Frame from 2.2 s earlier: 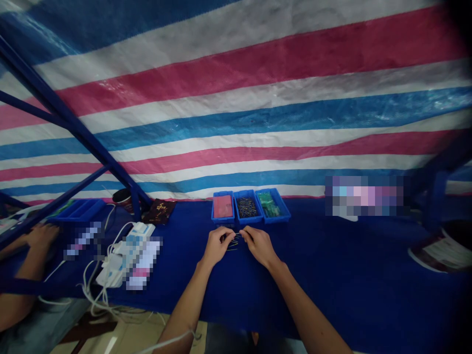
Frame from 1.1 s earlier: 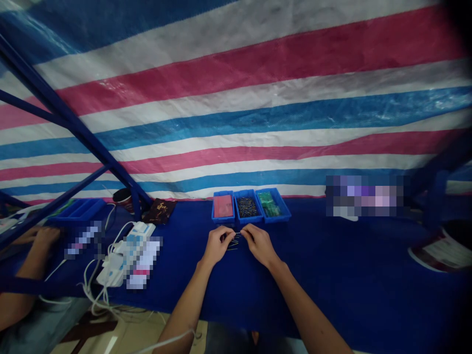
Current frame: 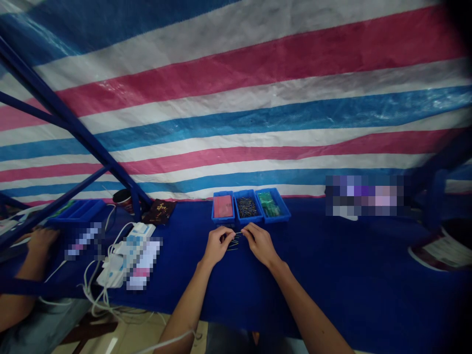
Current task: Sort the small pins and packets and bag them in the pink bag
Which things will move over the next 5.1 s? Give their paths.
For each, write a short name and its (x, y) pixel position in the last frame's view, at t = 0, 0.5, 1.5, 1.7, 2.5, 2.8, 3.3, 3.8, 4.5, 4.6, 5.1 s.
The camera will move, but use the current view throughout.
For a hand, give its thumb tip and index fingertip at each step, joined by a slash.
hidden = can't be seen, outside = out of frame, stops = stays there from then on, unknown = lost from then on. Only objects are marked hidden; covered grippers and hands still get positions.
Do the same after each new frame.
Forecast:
small dark metal pin: (238, 232) (239, 233) (253, 205) hidden hidden hidden hidden hidden hidden hidden hidden
small dark metal pin: hidden hidden (232, 249) (232, 249) (232, 251) (233, 245) (236, 234) stops
left hand: (234, 233)/(235, 237) (234, 233)/(235, 237) (225, 226)/(228, 226) (224, 225)/(224, 223) (227, 226)/(228, 226) (227, 227)/(229, 226) (236, 236)/(237, 235) stops
right hand: (244, 230)/(243, 236) (244, 229)/(246, 238) (255, 212)/(252, 205) (240, 233)/(236, 235) (235, 249)/(234, 252) (236, 241)/(236, 246) (238, 233)/(239, 237) stops

